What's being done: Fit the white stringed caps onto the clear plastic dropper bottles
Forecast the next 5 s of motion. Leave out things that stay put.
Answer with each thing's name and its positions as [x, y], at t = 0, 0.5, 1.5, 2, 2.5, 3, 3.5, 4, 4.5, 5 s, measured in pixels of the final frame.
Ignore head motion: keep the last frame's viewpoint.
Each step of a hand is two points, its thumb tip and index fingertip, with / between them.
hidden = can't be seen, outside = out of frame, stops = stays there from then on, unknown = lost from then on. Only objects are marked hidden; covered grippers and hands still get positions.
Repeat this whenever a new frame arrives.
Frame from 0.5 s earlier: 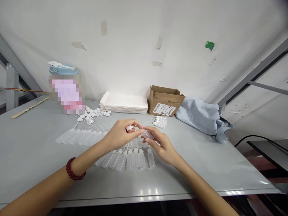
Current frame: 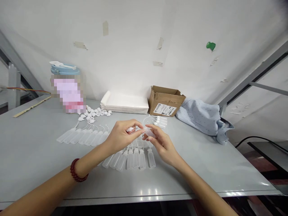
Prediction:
clear plastic dropper bottle: [149, 133] [149, 133] [151, 136] [151, 142] [152, 140] [150, 137] [150, 138] [150, 139] stops
white needle-tip cap: [130, 130] [131, 131] [136, 126] hidden hidden hidden hidden hidden [145, 138] [145, 139]
left hand: [144, 130]/[142, 130] [143, 129]/[143, 130] [144, 125]/[143, 124] [149, 130]/[147, 117] [149, 131]/[147, 118] [149, 133]/[149, 129] [146, 136]/[138, 146] [147, 136]/[142, 145] [149, 137]/[142, 147] [147, 139]/[141, 150]
right hand: [149, 137]/[145, 126] [149, 136]/[146, 128] [147, 137]/[148, 135] [146, 143]/[145, 137] [148, 141]/[147, 132] [148, 140]/[145, 131] [145, 144]/[140, 140] [146, 141]/[145, 134] stops

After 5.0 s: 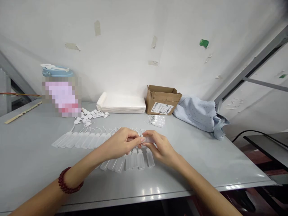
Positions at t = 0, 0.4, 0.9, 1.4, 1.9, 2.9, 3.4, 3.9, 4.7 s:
clear plastic dropper bottle: [149, 140] [149, 140] [149, 139] [148, 140] [149, 142] [151, 144] [151, 139] [152, 133] [147, 133]
white needle-tip cap: [143, 139] [143, 139] [142, 139] [144, 138] [144, 140] [146, 143] [145, 141] [142, 132] [141, 132]
left hand: [144, 139]/[139, 150] [141, 140]/[139, 146] [143, 141]/[145, 147] [147, 145]/[149, 141] [147, 144]/[146, 146] [147, 144]/[148, 145] [150, 142]/[141, 151] [145, 132]/[143, 136] [140, 129]/[141, 133]
right hand: [145, 142]/[142, 136] [144, 143]/[143, 139] [146, 139]/[146, 136] [145, 136]/[148, 143] [145, 135]/[149, 144] [147, 131]/[148, 143] [151, 138]/[149, 144] [150, 135]/[148, 131] [149, 133]/[143, 130]

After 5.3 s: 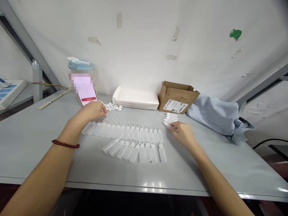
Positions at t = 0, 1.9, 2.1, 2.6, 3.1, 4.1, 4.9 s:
clear plastic dropper bottle: [162, 154] [165, 159] [166, 153] [159, 137] [159, 137] [167, 135] [171, 136]
white needle-tip cap: hidden hidden [131, 115] [156, 124] [155, 125] [159, 131] [163, 135]
right hand: [171, 127]/[169, 127] [167, 169]/[167, 156] [168, 164]/[163, 146] [161, 148]/[157, 127] [161, 147]/[157, 127] [163, 138]/[161, 130] [164, 135]/[164, 133]

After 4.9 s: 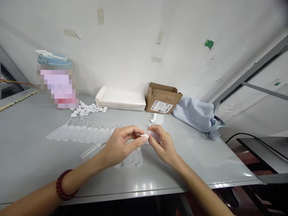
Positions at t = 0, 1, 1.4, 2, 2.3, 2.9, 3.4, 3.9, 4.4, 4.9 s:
clear plastic dropper bottle: [154, 137] [151, 139] stops
left hand: [147, 137]/[147, 137] [145, 140]/[150, 138] [147, 137]/[145, 137] [146, 138]/[146, 135] [146, 137]/[145, 135] [144, 139]/[147, 138] [145, 136]/[145, 138] [144, 137]/[145, 137] [143, 132]/[142, 137] [145, 138]/[146, 141]
right hand: [148, 136]/[148, 134] [146, 139]/[145, 134] [146, 142]/[148, 134] [147, 142]/[146, 138] [147, 141]/[145, 135] [144, 143]/[143, 135] [143, 143]/[142, 135] [143, 140]/[144, 132] [143, 142]/[144, 137] [144, 142]/[147, 139]

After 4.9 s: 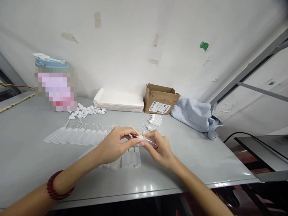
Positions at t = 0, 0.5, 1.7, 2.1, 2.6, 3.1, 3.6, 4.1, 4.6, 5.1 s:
clear plastic dropper bottle: [148, 142] [149, 141] [147, 137] [146, 136] [147, 131] [158, 124] [159, 128] hidden hidden hidden
white needle-tip cap: [140, 138] [142, 140] [137, 136] [137, 135] [141, 132] [152, 122] [154, 127] hidden hidden hidden
clear plastic dropper bottle: hidden hidden hidden hidden [145, 139] [145, 139] [145, 139] [145, 139] [146, 139] [146, 132]
white needle-tip cap: hidden hidden hidden hidden hidden hidden hidden hidden [96, 109] [123, 119]
left hand: [142, 139]/[144, 142] [142, 141]/[144, 141] [139, 135]/[140, 137] [139, 136]/[141, 139] [137, 134]/[138, 135] [82, 112]/[83, 111] [88, 113]/[80, 115] [85, 113]/[77, 117] [99, 110]/[95, 110] [126, 120]/[123, 120]
right hand: [141, 143]/[144, 140] [147, 131]/[147, 136] [144, 136]/[141, 135] [145, 137]/[141, 133] [149, 129]/[147, 130] [158, 125]/[156, 122] [154, 131]/[156, 126] [148, 136]/[150, 129] [142, 147]/[139, 133] [145, 139]/[141, 125]

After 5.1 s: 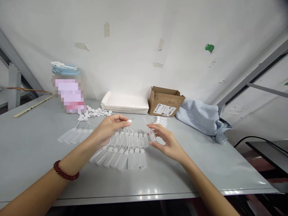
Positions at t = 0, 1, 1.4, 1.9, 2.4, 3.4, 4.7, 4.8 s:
clear plastic dropper bottle: [152, 134] [152, 135] [150, 137] [151, 135] [158, 138] [152, 144] [151, 149] [151, 149]
white needle-tip cap: [129, 121] [139, 126] [142, 128] [141, 127] [131, 119] [146, 135] [146, 145] [146, 145]
left hand: [132, 122]/[130, 122] [140, 125]/[141, 123] [143, 127]/[141, 127] [142, 126]/[139, 127] [132, 118]/[130, 120] [147, 134]/[147, 135] [149, 146]/[147, 145] [149, 148]/[148, 146]
right hand: [151, 141]/[147, 127] [148, 136]/[144, 131] [146, 139]/[140, 135] [148, 137]/[143, 135] [158, 130]/[152, 138] [149, 136]/[145, 145] [148, 148]/[148, 155] [148, 147]/[148, 156]

